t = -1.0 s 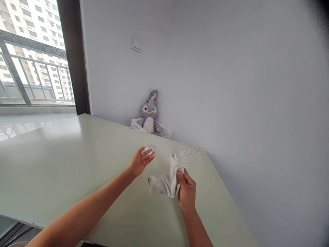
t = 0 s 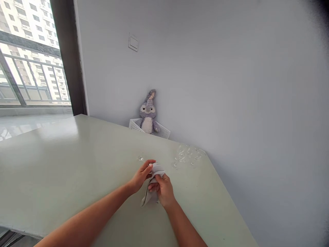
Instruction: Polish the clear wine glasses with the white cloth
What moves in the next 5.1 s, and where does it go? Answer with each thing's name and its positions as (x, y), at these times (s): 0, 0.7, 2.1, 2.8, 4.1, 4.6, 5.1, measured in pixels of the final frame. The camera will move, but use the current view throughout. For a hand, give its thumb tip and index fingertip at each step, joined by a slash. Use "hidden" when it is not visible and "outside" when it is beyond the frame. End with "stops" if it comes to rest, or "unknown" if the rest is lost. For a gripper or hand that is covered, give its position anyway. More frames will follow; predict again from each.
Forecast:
right hand: (157, 173)/(154, 174) (162, 172)/(158, 175) (151, 182)/(150, 184) (153, 179)/(152, 181) (161, 173)/(158, 175) (158, 174)/(156, 176) (152, 181)/(150, 182)

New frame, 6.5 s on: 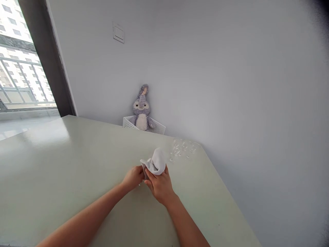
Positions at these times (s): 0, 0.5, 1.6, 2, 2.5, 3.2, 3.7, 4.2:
white cloth: (156, 163) (163, 167) (154, 170) (151, 171) (152, 172) (140, 185) (149, 183) (149, 201)
clear wine glass: (149, 172) (157, 173) (157, 162) (145, 166) (143, 164) (142, 164) (139, 162) (149, 176)
left hand: (144, 172)/(144, 177) (152, 179)/(154, 167) (148, 176)/(152, 160) (147, 164)/(144, 156) (148, 167)/(141, 154) (143, 165)/(139, 153) (142, 162)/(139, 152) (153, 179)/(151, 164)
right hand: (148, 180)/(146, 167) (168, 164)/(164, 161) unknown

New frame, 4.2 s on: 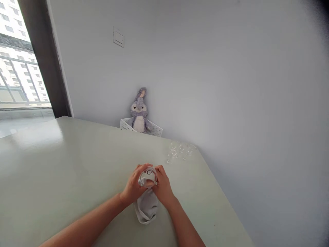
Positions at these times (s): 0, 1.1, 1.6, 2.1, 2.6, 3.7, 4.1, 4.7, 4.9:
white cloth: (147, 206) (147, 206) (147, 206) (147, 209) (166, 196) (164, 198) stops
clear wine glass: (148, 177) (182, 154) stops
clear wine glass: (170, 154) (170, 154) (170, 154) (170, 154) (170, 154) (151, 155) (144, 153) (111, 146) (108, 150)
clear wine glass: (175, 148) (175, 148) (175, 148) (175, 148) (175, 148) (172, 150) (157, 147) (121, 142) (121, 142)
left hand: (151, 181)/(149, 165) (144, 176)/(146, 172) (146, 179)/(150, 175) (147, 182)/(152, 178) (144, 171)/(146, 168) (147, 165)/(144, 156) (144, 161)/(144, 159) (111, 154)/(108, 150) (114, 162)/(113, 158)
right hand: (151, 179)/(149, 171) (180, 160)/(180, 160) (170, 176)/(169, 173) (154, 203)/(154, 202) (171, 174)/(172, 174) (169, 156)/(173, 150) (154, 154)/(155, 149) (133, 157)/(133, 151) (158, 165)/(157, 161)

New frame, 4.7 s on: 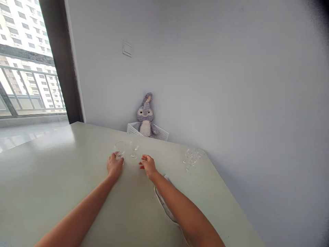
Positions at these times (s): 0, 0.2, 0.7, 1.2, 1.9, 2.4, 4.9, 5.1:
clear wine glass: (189, 161) (189, 161) (189, 161) (189, 160) (170, 156) (154, 153) (117, 155) (117, 155)
clear wine glass: (195, 157) (195, 157) (195, 157) (197, 157) (177, 153) (159, 148) hidden (127, 146)
left hand: (120, 158)/(117, 154) (124, 166)/(122, 162) (138, 151)/(135, 146) (142, 162)/(142, 157) (151, 173)/(154, 172) (158, 187)/(161, 190) (135, 161)/(132, 153) (133, 160)/(129, 152)
right hand: (141, 162)/(141, 156) (166, 171)/(165, 166) (203, 169)/(203, 168) (205, 158)/(197, 156) (183, 150)/(175, 150) (167, 144)/(158, 146) unknown

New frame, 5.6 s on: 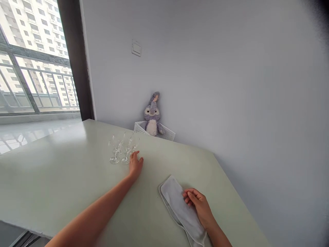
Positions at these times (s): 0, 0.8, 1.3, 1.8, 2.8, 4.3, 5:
left hand: (141, 158)/(139, 152) (143, 153)/(138, 146) (127, 161)/(123, 157) (105, 146)/(110, 148) unknown

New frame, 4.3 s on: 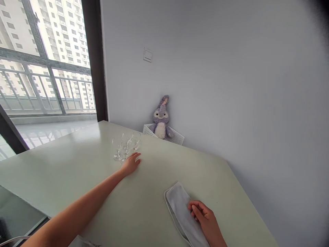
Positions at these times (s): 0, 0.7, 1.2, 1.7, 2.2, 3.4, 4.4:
white cloth: (184, 213) (184, 213) (184, 213) (184, 213) (184, 213) hidden (173, 193)
clear wine glass: (127, 150) (127, 150) (127, 151) (128, 150) (133, 155) (168, 167) (184, 177)
left hand: (141, 160)/(141, 155) (126, 162)/(125, 160) (120, 152)/(123, 152) (119, 151)/(124, 152) (130, 154)/(134, 156) (166, 169)/(166, 163) (169, 178)/(170, 171)

